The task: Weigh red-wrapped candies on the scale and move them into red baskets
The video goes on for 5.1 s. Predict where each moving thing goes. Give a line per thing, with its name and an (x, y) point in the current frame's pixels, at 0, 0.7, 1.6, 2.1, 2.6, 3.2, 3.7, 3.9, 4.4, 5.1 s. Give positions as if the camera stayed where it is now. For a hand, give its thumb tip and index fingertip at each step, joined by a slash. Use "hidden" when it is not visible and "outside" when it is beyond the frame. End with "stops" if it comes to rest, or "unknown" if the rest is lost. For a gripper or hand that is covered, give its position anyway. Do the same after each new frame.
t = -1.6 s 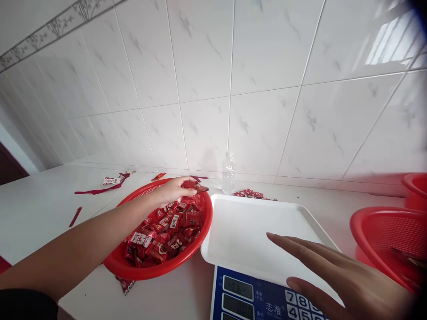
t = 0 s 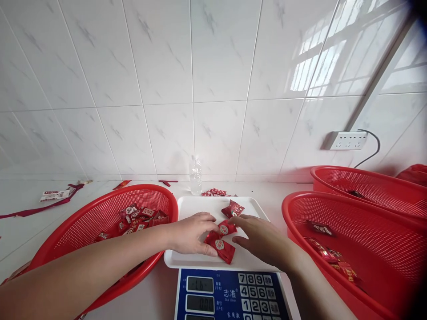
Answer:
red candy packet with round emblem: (225, 228) (229, 230) (257, 209) (256, 208) (256, 209) (253, 211) stops
red candy packet with round emblem: (220, 246) (221, 240) (217, 237) (218, 232) stops
red patterned candy packet: (233, 210) (233, 210) (229, 219) stops
slim red, white and black candy: hidden hidden hidden hidden hidden hidden hidden hidden (134, 199) (204, 234)
left hand: (220, 255)/(224, 240) (215, 248)/(216, 240) (226, 225)/(223, 217) (147, 231)/(147, 221) unknown
right hand: (235, 236)/(226, 227) (246, 229)/(234, 235) (265, 206)/(252, 205) (260, 206)/(253, 203) (260, 206)/(253, 203) (258, 208)/(250, 204) (258, 208)/(252, 206) (259, 209)/(251, 205) (260, 208)/(250, 204) (264, 206)/(249, 201)

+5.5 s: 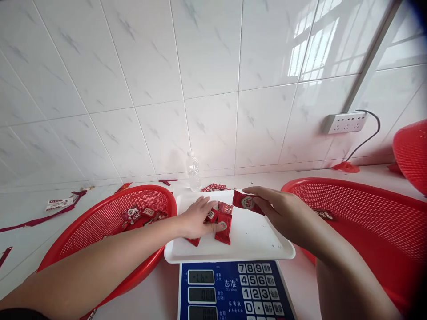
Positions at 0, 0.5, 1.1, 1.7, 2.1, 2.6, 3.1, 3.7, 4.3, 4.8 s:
red candy packet with round emblem: (248, 203) (241, 210) (231, 204) (220, 208) stops
red candy packet with round emblem: (223, 228) (226, 231) (230, 232) stops
red patterned candy packet: (225, 210) (225, 210) (225, 210) (234, 218) (233, 214) stops
dark red flowered candy packet: (193, 240) (193, 247) (202, 245) (203, 238) (203, 234) stops
left hand: (225, 228)/(216, 202) (226, 241)/(220, 214) (227, 222)/(215, 198) (227, 233)/(216, 204) (207, 202)/(200, 185) (152, 217)/(152, 208) (149, 232)/(154, 223) (136, 211)/(145, 205) (145, 223)/(148, 211) (147, 226)/(151, 217)
right hand: (258, 197)/(243, 193) (252, 201)/(237, 196) (239, 198)/(227, 198) (236, 222)/(221, 213) (242, 231)/(226, 207) (239, 218)/(231, 200) (237, 222)/(229, 203) stops

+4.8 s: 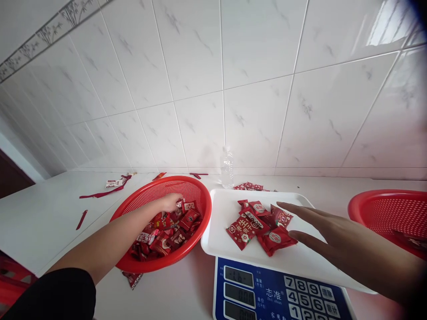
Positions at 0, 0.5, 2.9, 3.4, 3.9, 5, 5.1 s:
red patterned candy packet: (281, 217) (281, 217) hidden hidden hidden (265, 211) (264, 210)
small white and red candy: (180, 205) (200, 201) hidden hidden hidden hidden hidden
left hand: (182, 213)/(184, 205) (202, 210)/(207, 197) (166, 261)/(185, 232) (170, 219)/(172, 196) (175, 226)/(184, 217) (175, 221)/(170, 220) (163, 249)/(168, 231)
right hand: (288, 229)/(274, 204) (276, 222)/(265, 206) unknown

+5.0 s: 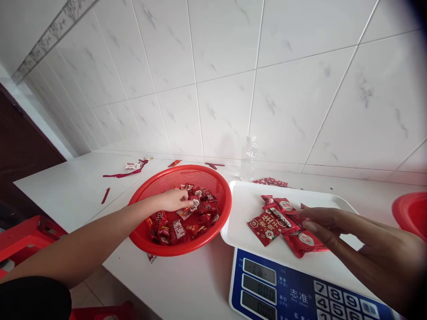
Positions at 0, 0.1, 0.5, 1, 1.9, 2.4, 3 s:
red patterned candy packet: (305, 209) (304, 208) (302, 208) (302, 209) (308, 208) (310, 209) (317, 216)
white candy packet with red border: hidden hidden hidden (181, 209) (199, 195) (209, 198) (237, 255)
left hand: (193, 207)/(187, 205) (181, 232)/(185, 216) (165, 249)/(186, 220) (180, 217)/(187, 208) (203, 203)/(190, 205) (211, 203)/(202, 211) (248, 272)/(238, 290)
right hand: (309, 227)/(301, 218) (307, 227)/(300, 219) (302, 227)/(293, 220) (304, 228)/(295, 221) (308, 228)/(296, 219) (306, 230)/(292, 221) (290, 248)/(275, 235)

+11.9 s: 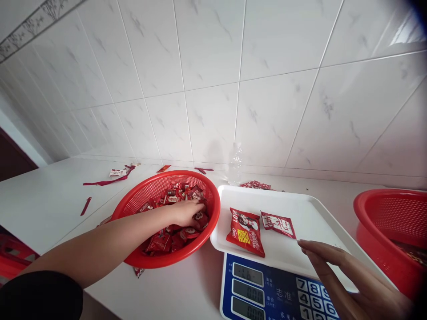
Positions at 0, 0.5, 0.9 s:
left hand: (198, 228)/(204, 215) (199, 198)/(198, 200) (199, 216)/(202, 203)

